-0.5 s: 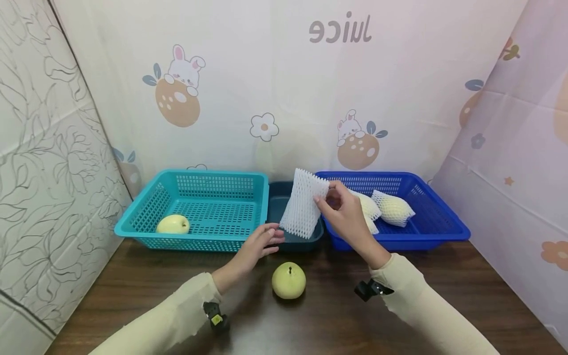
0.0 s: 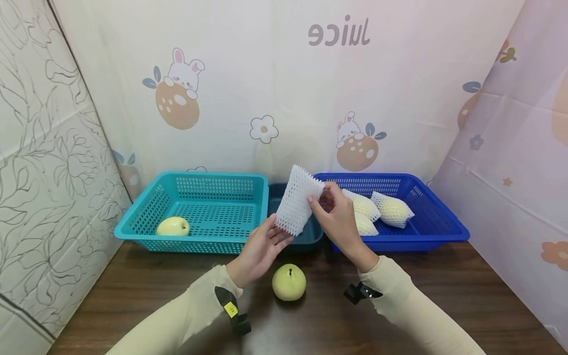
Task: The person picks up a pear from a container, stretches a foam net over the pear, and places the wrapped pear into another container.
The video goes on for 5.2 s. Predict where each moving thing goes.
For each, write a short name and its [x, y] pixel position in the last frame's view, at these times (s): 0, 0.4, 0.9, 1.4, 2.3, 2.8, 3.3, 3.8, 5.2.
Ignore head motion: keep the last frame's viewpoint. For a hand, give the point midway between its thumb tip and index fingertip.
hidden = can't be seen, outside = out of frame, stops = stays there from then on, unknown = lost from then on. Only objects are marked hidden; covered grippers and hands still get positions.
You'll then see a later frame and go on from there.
white foam net: [298, 201] [294, 208] [289, 207] [296, 213] [279, 221] [291, 222] [290, 233] [289, 252] [290, 274]
left hand: [288, 214] [287, 212] [288, 212] [295, 217] [293, 225] [288, 218] [287, 225] [285, 244] [282, 264]
right hand: [320, 194] [314, 203] [317, 206] [303, 214] [303, 218] [305, 220] [315, 225] [316, 244] [316, 264]

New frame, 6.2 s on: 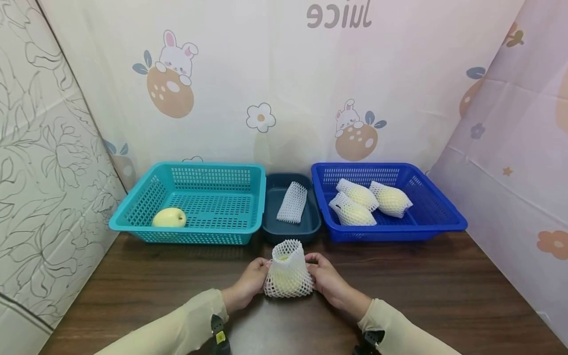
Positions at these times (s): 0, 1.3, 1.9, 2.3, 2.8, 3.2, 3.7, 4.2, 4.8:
yellow pear: [288, 274] [288, 266] [290, 258] [287, 254] [285, 253] [287, 254] [295, 244] [347, 194] [403, 186]
white foam net: [288, 270] [289, 262] [290, 253] [286, 249] [285, 250] [285, 251] [294, 241] [346, 192] [404, 184]
left hand: [280, 267] [279, 256] [291, 250] [290, 246] [289, 248] [290, 248] [286, 250] [250, 222] [233, 232]
right hand: [313, 264] [310, 258] [313, 248] [311, 245] [300, 242] [294, 251] [302, 239] [358, 191] [412, 188]

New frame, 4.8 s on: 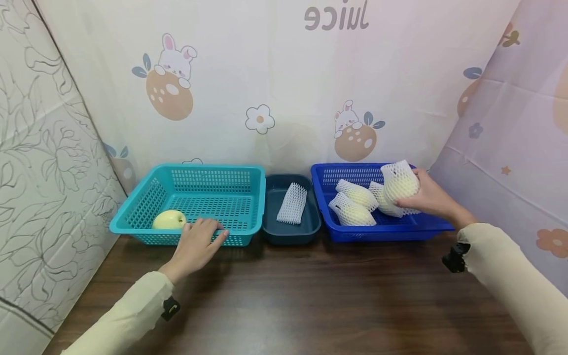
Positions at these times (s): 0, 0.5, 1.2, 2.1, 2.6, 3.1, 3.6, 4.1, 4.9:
yellow pear: [402, 185] [404, 206] [396, 212] stops
white foam net: [401, 183] [402, 204] [394, 210] [399, 215] stops
left hand: [234, 233] [234, 233] [234, 233] [233, 234] [233, 235] [234, 234] [234, 235] [233, 234] [184, 199]
right hand: [410, 188] [412, 207] [406, 215] [401, 199] [372, 206] [353, 230] stops

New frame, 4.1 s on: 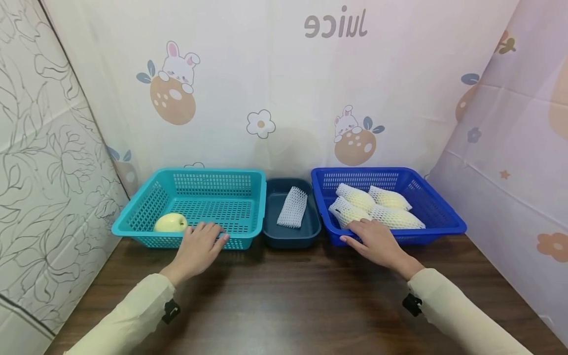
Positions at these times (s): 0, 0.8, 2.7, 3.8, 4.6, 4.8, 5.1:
yellow pear: [170, 224] [170, 224] [178, 220] [192, 203] [212, 201] [216, 203] [226, 206]
left hand: [234, 237] [185, 202] [185, 223] [201, 204] [224, 204] [229, 206] [238, 208]

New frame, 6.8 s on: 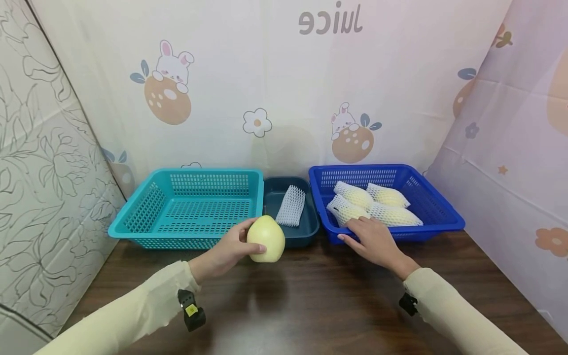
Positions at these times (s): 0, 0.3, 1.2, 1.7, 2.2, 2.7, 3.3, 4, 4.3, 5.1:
yellow pear: [265, 240] [272, 249] [287, 270] [286, 273] stops
left hand: [275, 233] [282, 245] [298, 273] stops
right hand: [352, 235] [352, 235] [352, 234] [351, 234] [351, 234] [347, 226] [307, 175] [293, 180] [296, 189] [289, 183]

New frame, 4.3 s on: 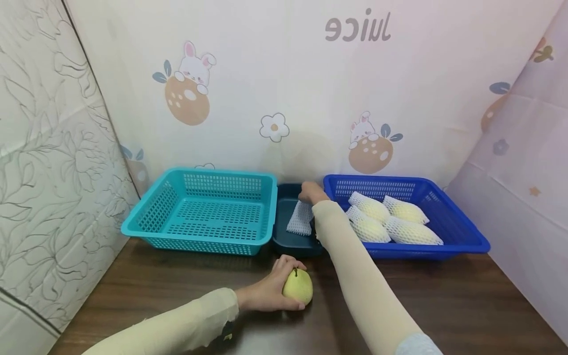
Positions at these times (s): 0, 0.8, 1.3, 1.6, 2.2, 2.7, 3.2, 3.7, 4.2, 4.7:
white foam net: [302, 216] [296, 213] [303, 200] [306, 201] [318, 225] [324, 222] [316, 223] [310, 220] [309, 222] [304, 220]
left hand: [314, 288] [314, 289] [314, 289] [314, 289] [314, 289] [298, 235] [301, 232] [300, 224] [295, 220] [297, 217]
right hand: [310, 196] [304, 190] [310, 175] [314, 173] [325, 192] [334, 193] [331, 196] [332, 198] [332, 198] [341, 212]

